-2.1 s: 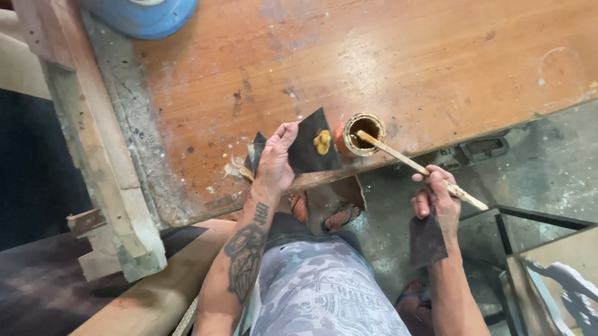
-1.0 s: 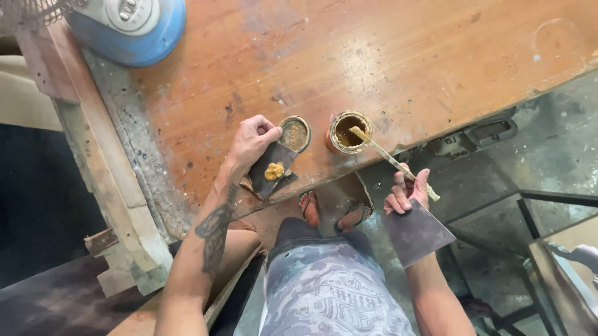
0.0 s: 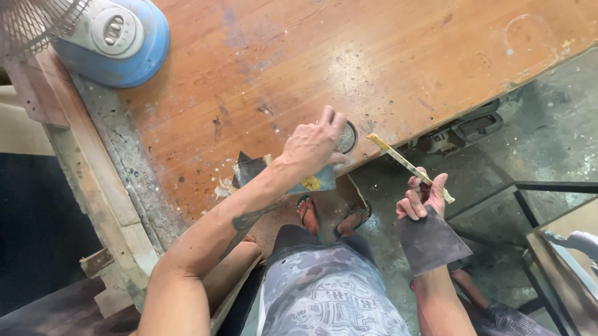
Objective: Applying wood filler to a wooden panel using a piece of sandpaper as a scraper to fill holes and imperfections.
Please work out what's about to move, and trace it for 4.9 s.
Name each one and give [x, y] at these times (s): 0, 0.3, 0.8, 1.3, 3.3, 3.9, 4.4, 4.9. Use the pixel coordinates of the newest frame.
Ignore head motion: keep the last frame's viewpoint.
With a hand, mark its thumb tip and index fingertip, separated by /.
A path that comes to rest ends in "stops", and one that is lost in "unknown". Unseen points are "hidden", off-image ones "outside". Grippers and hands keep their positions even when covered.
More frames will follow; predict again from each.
dark square sheet with yellow filler blob: [315, 180] [314, 181] [317, 178] [316, 182] hidden outside outside outside
plain dark square scraper sheet: [432, 241] [413, 229] [408, 226] [387, 218] outside outside outside outside
wooden stirring stick: [409, 167] [392, 151] [389, 145] [368, 135] hidden hidden hidden hidden
round metal can lid: [343, 137] [339, 132] [335, 126] [330, 129] hidden hidden hidden hidden
left hand: [345, 158]/[337, 128] [346, 158]/[340, 113] [342, 152]/[327, 105] [344, 156]/[320, 102] outside/[448, 329] outside outside outside
right hand: [445, 176]/[419, 168] [426, 164]/[404, 154] [420, 160]/[400, 148] [396, 150]/[378, 138] outside outside outside outside

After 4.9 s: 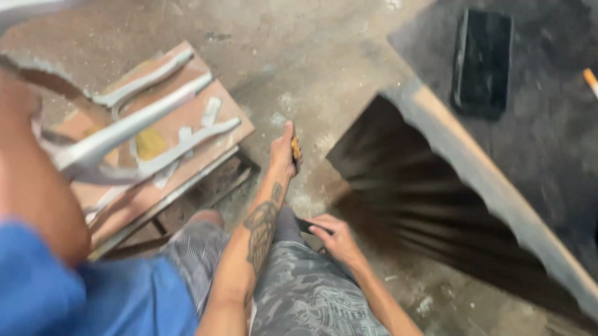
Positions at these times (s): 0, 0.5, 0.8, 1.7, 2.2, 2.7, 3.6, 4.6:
dark square sheet with yellow filler blob: [295, 149] [334, 41] [353, 11] outside outside outside outside outside
plain dark square scraper sheet: [309, 226] [301, 107] [328, 76] outside outside outside outside outside
left hand: [290, 118]/[296, 139] [328, 10]/[333, 32] outside/[355, 4] outside outside outside outside outside
right hand: [311, 226]/[305, 218] [298, 100]/[289, 95] [327, 65]/[321, 67] outside outside outside outside outside

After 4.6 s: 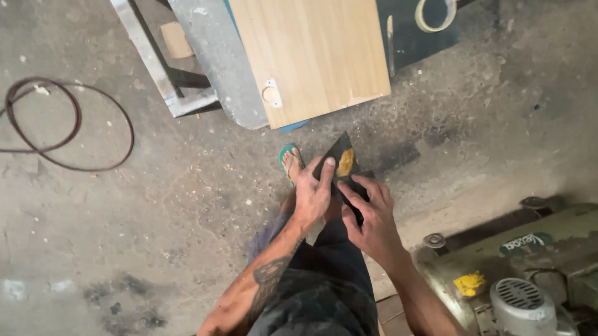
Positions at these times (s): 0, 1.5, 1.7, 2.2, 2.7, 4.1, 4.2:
dark square sheet with yellow filler blob: [339, 161] [304, 56] [305, 57] [310, 58] stops
plain dark square scraper sheet: [358, 194] [368, 107] [365, 115] [356, 120] [358, 121] [381, 104] [381, 104]
left hand: [334, 146]/[333, 149] [289, 44]/[283, 61] stops
right hand: [344, 206]/[336, 184] [354, 123]/[352, 105] [351, 130]/[349, 116] [336, 125]/[347, 110] [334, 128]/[342, 111] [366, 117]/[366, 99] [366, 117]/[366, 100]

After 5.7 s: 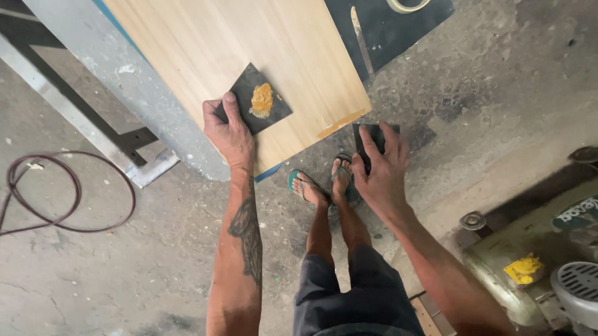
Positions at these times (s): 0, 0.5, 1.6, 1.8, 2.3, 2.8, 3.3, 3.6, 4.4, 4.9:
dark square sheet with yellow filler blob: [256, 100] [257, 104] [257, 99] [257, 100] [258, 99] [257, 97] [256, 96] [255, 99] [255, 104] [262, 155]
plain dark square scraper sheet: [375, 144] [361, 141] [354, 149] [345, 138] [352, 149] [345, 150] [361, 142] [366, 158] [344, 118] [354, 158]
left hand: [227, 92]/[228, 108] [228, 93]/[229, 109] [229, 92]/[229, 107] [229, 91]/[229, 107] [229, 91]/[230, 106] [229, 91]/[230, 106] [227, 90]/[228, 105] [223, 91]/[225, 106] [225, 102]/[226, 109] [243, 179]/[244, 150]
right hand: [357, 154]/[359, 130] [336, 153]/[340, 129] [334, 168]/[334, 141] [330, 162]/[327, 136] [333, 165]/[333, 139] [326, 171]/[324, 147] [361, 152]/[373, 130] [367, 165]/[373, 142] [333, 124]/[360, 108] [348, 162]/[351, 148]

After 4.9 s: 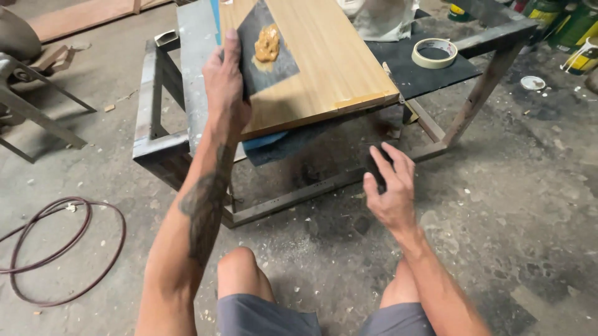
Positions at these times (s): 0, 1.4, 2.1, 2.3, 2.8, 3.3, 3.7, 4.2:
dark square sheet with yellow filler blob: [264, 49] [300, 189] [294, 106] [296, 85] [297, 91] stops
plain dark square scraper sheet: [377, 168] [342, 210] [363, 179] [373, 135] [369, 127] [380, 128] [384, 126] [351, 154]
left hand: [233, 38]/[250, 50] [291, 187]/[288, 184] [276, 86]/[286, 108] [273, 50]/[268, 79] [276, 55]/[264, 86] [276, 56]/[266, 86] [275, 57]/[279, 85] [274, 56]/[277, 86]
right hand: [368, 173]/[372, 149] [336, 227]/[327, 205] [347, 185]/[353, 163] [349, 148]/[356, 124] [348, 139]/[352, 117] [358, 133]/[363, 113] [361, 134]/[372, 111] [338, 156]/[349, 132]

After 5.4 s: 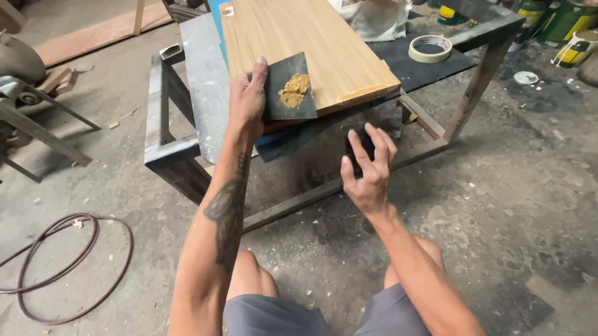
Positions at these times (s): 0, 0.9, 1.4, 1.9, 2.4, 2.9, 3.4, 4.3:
dark square sheet with yellow filler blob: [289, 89] [292, 91] [294, 96] [294, 97] [296, 100] stops
plain dark square scraper sheet: [361, 150] [367, 129] [346, 136] [400, 115] [394, 105] [404, 96] [404, 111] [359, 129]
left hand: [260, 56]/[264, 86] [269, 58]/[259, 91] [270, 68]/[278, 94] [267, 69]/[274, 95] [273, 68]/[277, 97] stops
right hand: [344, 154]/[350, 131] [349, 135]/[356, 112] [329, 141]/[334, 117] [376, 131]/[383, 108] [372, 120]/[376, 97] [381, 115]/[387, 91] [384, 123]/[391, 100] [346, 133]/[353, 109]

